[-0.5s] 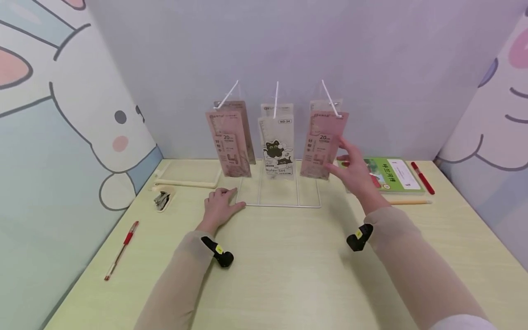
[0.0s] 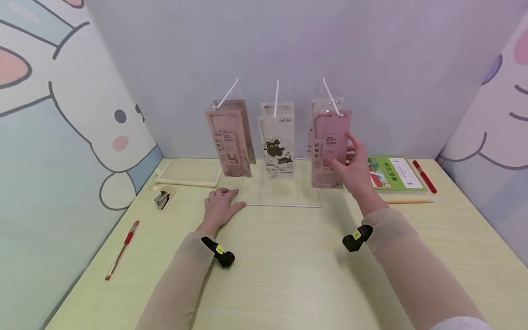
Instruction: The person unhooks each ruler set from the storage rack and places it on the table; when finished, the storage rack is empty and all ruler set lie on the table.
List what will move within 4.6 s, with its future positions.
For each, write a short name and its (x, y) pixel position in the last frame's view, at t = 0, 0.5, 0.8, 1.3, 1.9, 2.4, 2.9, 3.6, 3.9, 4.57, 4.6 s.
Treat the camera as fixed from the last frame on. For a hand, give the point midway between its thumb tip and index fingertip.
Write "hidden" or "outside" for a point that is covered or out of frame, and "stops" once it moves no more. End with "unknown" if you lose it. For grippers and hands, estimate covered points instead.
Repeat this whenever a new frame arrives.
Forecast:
pink ruler set: (331, 149) (340, 155) (345, 159) (349, 162) (359, 159) (379, 173) (399, 195) (435, 222) (449, 231) (470, 246) (470, 246)
right hand: (340, 143) (347, 142) (352, 146) (358, 149) (370, 147) (390, 157) (409, 176) (443, 199) (458, 209) (481, 228) (481, 229)

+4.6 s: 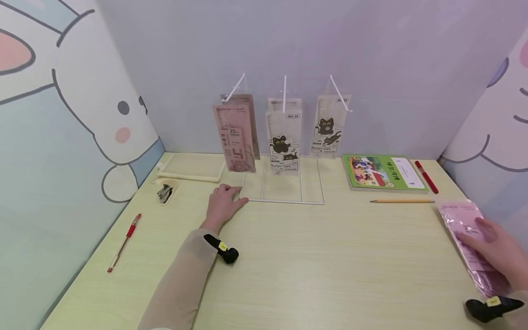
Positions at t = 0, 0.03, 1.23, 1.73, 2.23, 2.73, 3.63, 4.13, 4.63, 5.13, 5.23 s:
white ruler set with black cats: (331, 125) (331, 125) (331, 125) (331, 125) (331, 125) (331, 125) (331, 125) (329, 125) (331, 130) (335, 138) (337, 140)
right hand: (481, 228) (481, 229) (484, 231) (478, 220) (422, 190) (377, 171) (338, 133) (334, 122) (338, 121) (342, 125) (344, 126)

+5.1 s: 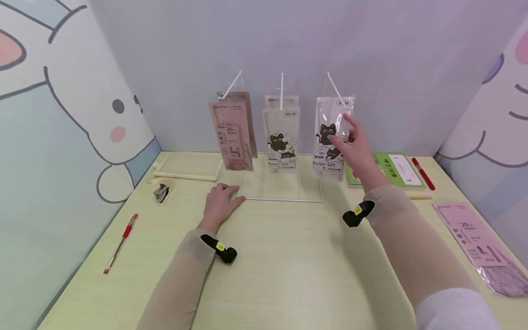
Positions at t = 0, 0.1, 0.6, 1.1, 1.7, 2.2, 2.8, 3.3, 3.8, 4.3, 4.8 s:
white ruler set with black cats: (333, 136) (335, 138) (341, 146) (348, 155) (354, 159) (356, 159) (370, 168) (388, 194) (399, 220) (410, 232) (423, 245)
right hand: (340, 122) (342, 124) (347, 132) (354, 140) (360, 145) (364, 146) (378, 153) (393, 172) (399, 190) (407, 202) (415, 215)

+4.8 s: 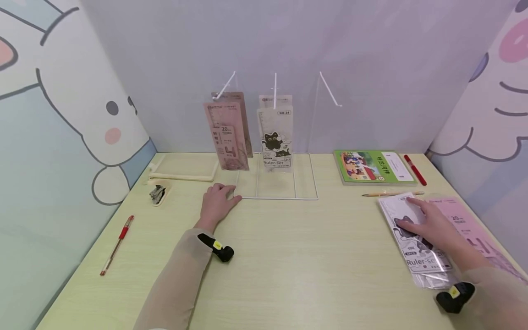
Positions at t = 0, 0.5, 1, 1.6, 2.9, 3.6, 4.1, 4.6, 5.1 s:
white ruler set with black cats: (415, 238) (424, 242) (424, 244) (422, 238) stops
white ruler set with black cats: (276, 139) (276, 139) (276, 139) (276, 139) (276, 139) (276, 139) (281, 144) (287, 153) (293, 156)
right hand: (407, 210) (413, 217) (417, 220) (411, 203) (300, 152) (278, 144) (283, 139) (289, 142) (294, 146)

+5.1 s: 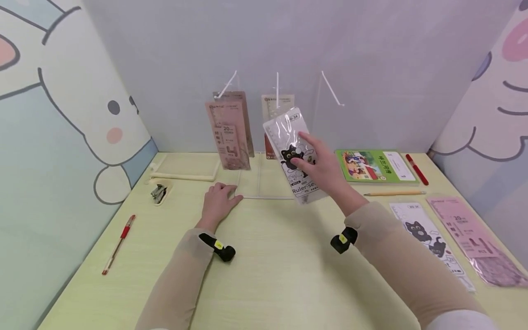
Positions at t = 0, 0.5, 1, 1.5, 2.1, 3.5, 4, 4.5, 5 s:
white ruler set with black cats: (295, 156) (300, 155) (319, 171) (343, 193) (362, 217) (383, 247) (384, 247) (377, 257) (377, 257)
right hand: (296, 145) (300, 145) (318, 157) (341, 175) (358, 193) (373, 228) (376, 227) (366, 208) (330, 182)

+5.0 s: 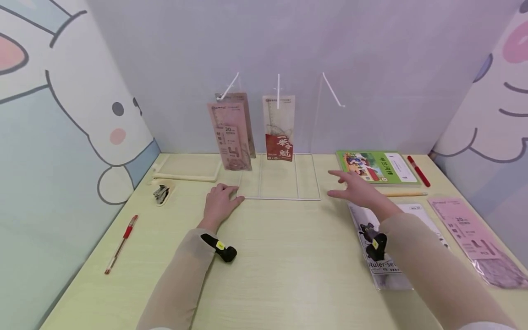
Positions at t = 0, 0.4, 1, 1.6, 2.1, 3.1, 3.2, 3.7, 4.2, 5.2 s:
red and white ruler set: (279, 127) (279, 127) (279, 127) (279, 128) (284, 132) (290, 147) (291, 149) (293, 154) (291, 153) (315, 177)
right hand: (331, 183) (306, 161) (286, 133) (278, 131) (285, 130) (295, 134) (296, 137) (297, 142) (298, 141) (319, 161)

